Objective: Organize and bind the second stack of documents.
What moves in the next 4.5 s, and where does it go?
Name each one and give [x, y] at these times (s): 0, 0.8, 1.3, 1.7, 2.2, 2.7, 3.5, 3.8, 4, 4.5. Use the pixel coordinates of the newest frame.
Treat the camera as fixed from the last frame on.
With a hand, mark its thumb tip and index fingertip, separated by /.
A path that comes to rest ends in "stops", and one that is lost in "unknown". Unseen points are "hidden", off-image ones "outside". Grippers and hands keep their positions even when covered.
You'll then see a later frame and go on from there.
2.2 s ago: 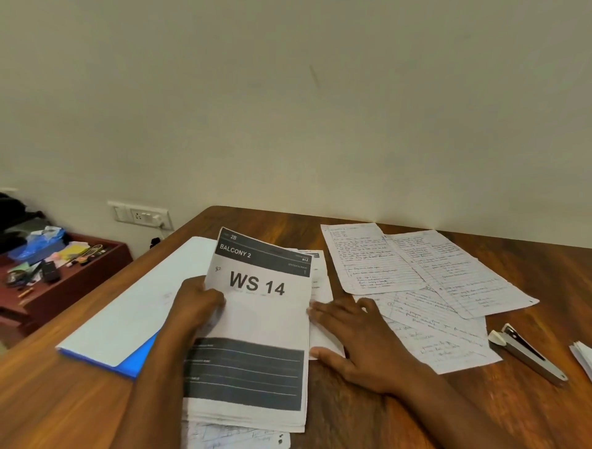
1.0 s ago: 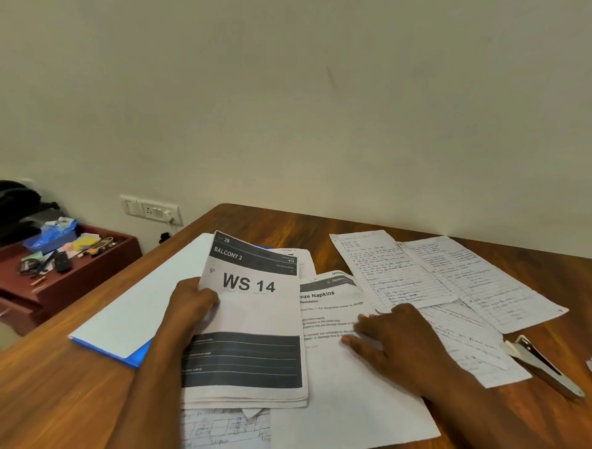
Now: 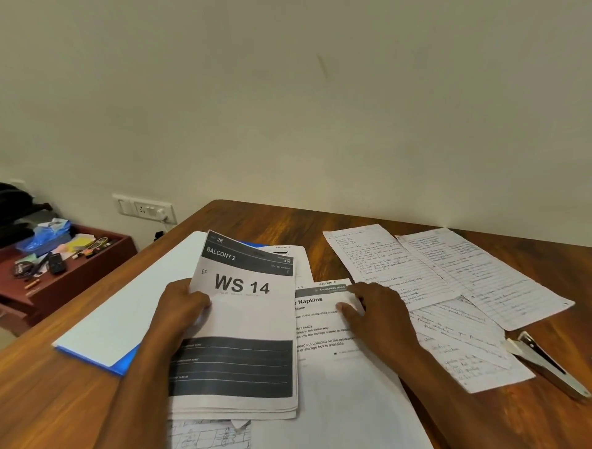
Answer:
WS 14 document stack: [240, 323] [241, 324] [241, 323] [246, 320] [252, 317] [272, 318] [291, 314] [295, 318] [298, 319] [303, 322]
printed Napkins task sheet: [329, 370] [330, 375] [332, 373] [347, 354] [361, 309] [359, 299] [365, 299] hidden hidden hidden
left hand: [209, 301]/[201, 286] [210, 301]/[203, 286] [211, 301]/[205, 287] [216, 292]/[212, 277] [227, 286]/[227, 270] [248, 283]/[246, 266] [256, 277]/[252, 265] [262, 275]/[255, 265] [263, 272]/[257, 262] [276, 271]/[251, 240]
right hand: [334, 304]/[347, 291] [326, 315]/[347, 286] [338, 315]/[353, 299] [364, 287]/[367, 291] [392, 257]/[387, 254] [385, 249]/[380, 241] [360, 261]/[346, 256] [367, 254]/[351, 257] [354, 261]/[347, 256] [348, 256]/[344, 256]

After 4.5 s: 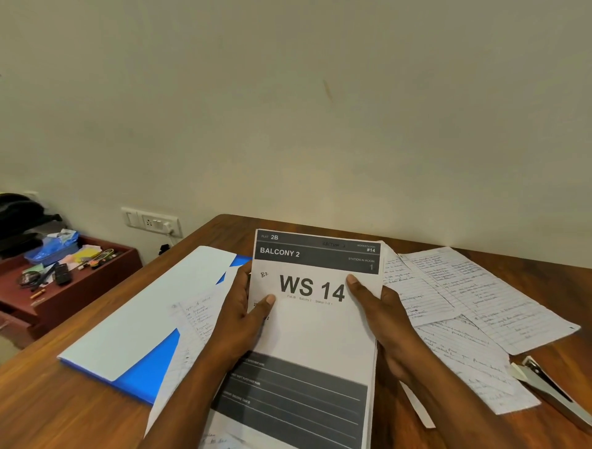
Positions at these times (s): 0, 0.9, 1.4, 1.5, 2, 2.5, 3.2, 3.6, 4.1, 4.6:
WS 14 document stack: [305, 341] [326, 340] [303, 333] [270, 325] [236, 322] [245, 326] [248, 327] [252, 331] stops
rack assembly diagram sheet: [229, 285] [229, 285] [229, 285] [241, 290] [300, 315] [323, 357] [326, 370] [328, 367] [339, 351] [349, 340]
left hand: [279, 289]/[256, 257] [293, 309]/[289, 300] [275, 305]/[271, 292] [247, 297]/[243, 286] [208, 300]/[200, 288] [220, 301]/[212, 290] [224, 301]/[216, 290] [230, 302]/[222, 290] [231, 301]/[222, 290] [237, 301]/[228, 286]
right hand: [350, 275]/[346, 276] [353, 288]/[364, 281] [363, 266]/[333, 286] [359, 270]/[311, 302] [298, 332]/[297, 346] [323, 326]/[342, 309] [358, 378]/[366, 334] [350, 320]/[357, 312] [374, 305]/[366, 292] [384, 294]/[380, 284]

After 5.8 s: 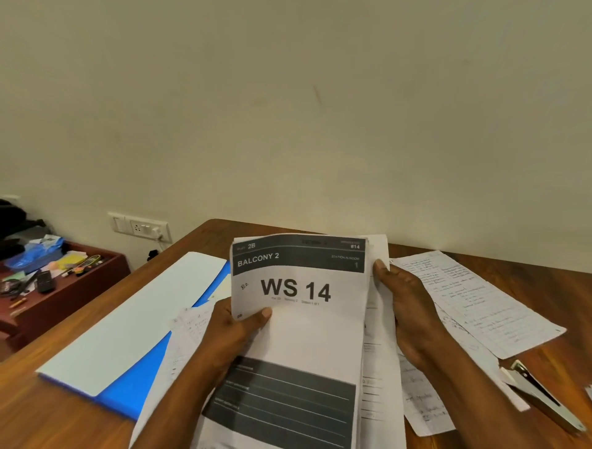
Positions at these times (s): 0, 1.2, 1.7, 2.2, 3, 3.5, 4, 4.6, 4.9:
WS 14 document stack: [290, 343] [324, 339] [357, 329] [394, 324] [410, 325] [411, 344] [439, 374] [434, 387] [427, 390]
left hand: [272, 303]/[258, 292] [296, 319]/[292, 309] [319, 316]/[314, 295] [357, 324]/[337, 302] [367, 356]/[345, 330] [376, 323]/[360, 295] [401, 338]/[369, 293] [383, 339]/[360, 305] [376, 338]/[351, 304]
right hand: [380, 259]/[361, 260] [358, 279]/[361, 267] [394, 298]/[405, 287] [429, 320]/[437, 314] [438, 373]/[456, 357] [452, 381]/[475, 365] [508, 309]/[519, 299] [557, 284]/[568, 260] outside

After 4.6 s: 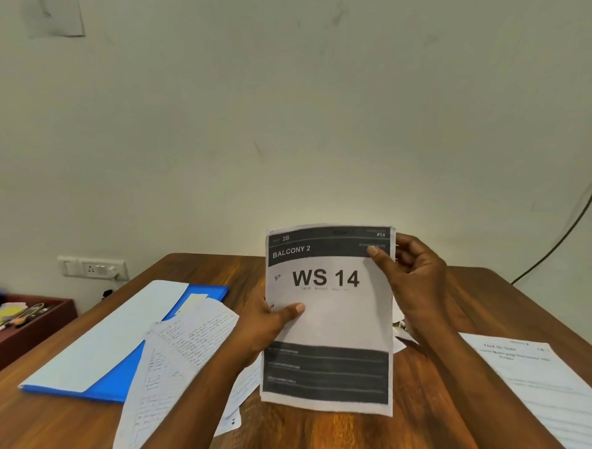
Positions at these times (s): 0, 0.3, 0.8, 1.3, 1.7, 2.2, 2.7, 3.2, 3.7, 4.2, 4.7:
WS 14 document stack: [328, 319] [321, 317] [320, 322] [325, 325] [324, 326] [325, 327] [333, 326] [342, 324] stops
left hand: [301, 301]/[287, 283] [297, 300]/[281, 282] [294, 303]/[275, 287] [298, 304]/[280, 287] [298, 305]/[281, 286] [300, 305]/[284, 282] [305, 306]/[288, 284] [266, 245]/[269, 229] [305, 254]/[286, 228] [292, 253]/[293, 242] [288, 253]/[289, 236]
right hand: [373, 249]/[383, 239] [389, 238]/[393, 221] [386, 240]/[390, 233] [393, 241]/[394, 234] [397, 238]/[392, 229] [387, 242]/[388, 233] [371, 251]/[376, 244] [366, 273]/[373, 264] [367, 274]/[375, 265] [360, 269]/[374, 263] [363, 270]/[373, 264]

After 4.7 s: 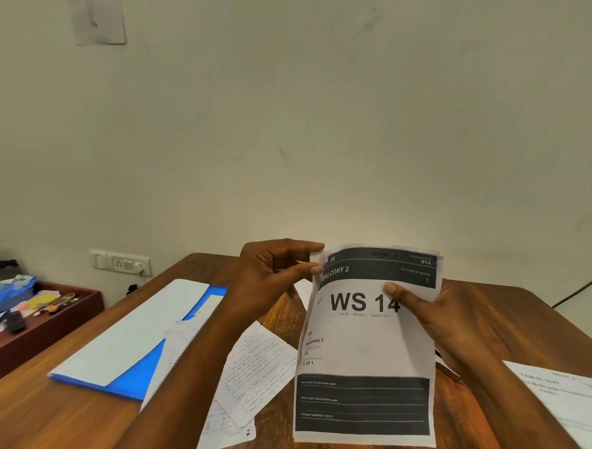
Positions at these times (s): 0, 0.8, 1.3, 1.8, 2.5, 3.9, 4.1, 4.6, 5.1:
WS 14 document stack: [366, 343] [368, 343] [368, 337] [359, 314] [352, 315] [304, 322] stops
left hand: [313, 264]/[314, 246] [305, 254]/[305, 242] [316, 268]/[304, 252] [311, 301]/[313, 301] [316, 320]/[308, 319] [289, 334]/[278, 329] [289, 334]/[278, 329] [290, 333]/[278, 328] [285, 330]/[270, 327]
right hand: [392, 287]/[401, 279] [392, 288]/[398, 281] [389, 292]/[398, 285] [395, 287]/[403, 278] [371, 308]/[386, 301] [353, 355]/[367, 334] [355, 358]/[367, 335] [361, 358]/[368, 341] [362, 359]/[369, 342]

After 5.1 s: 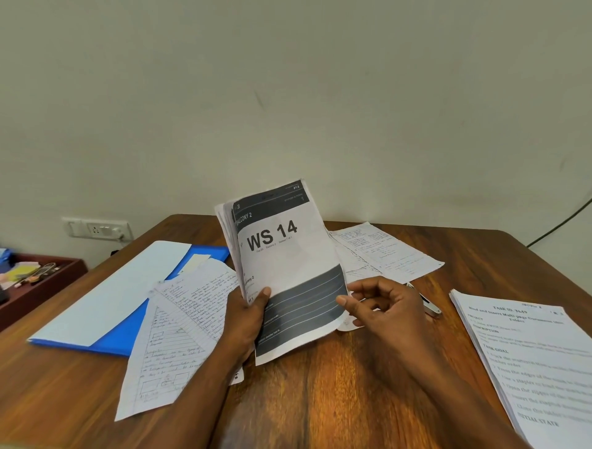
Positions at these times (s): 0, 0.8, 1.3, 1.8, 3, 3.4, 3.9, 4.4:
WS 14 document stack: [284, 270] [279, 263] [278, 262] [286, 268] [346, 291] [343, 295] [347, 289] [350, 284]
left hand: [268, 282]/[254, 280] [265, 280]/[253, 278] [268, 284]/[256, 276] [277, 292]/[266, 276] [309, 312]/[309, 288] [313, 312]/[308, 286] [314, 317]/[302, 281] [314, 317]/[297, 277]
right hand: [343, 302]/[350, 287] [357, 306]/[363, 291] [359, 304]/[365, 300] [371, 292]/[376, 290] [367, 305]/[373, 303] [366, 305]/[371, 300] [370, 300]/[374, 298] [373, 295]/[376, 293]

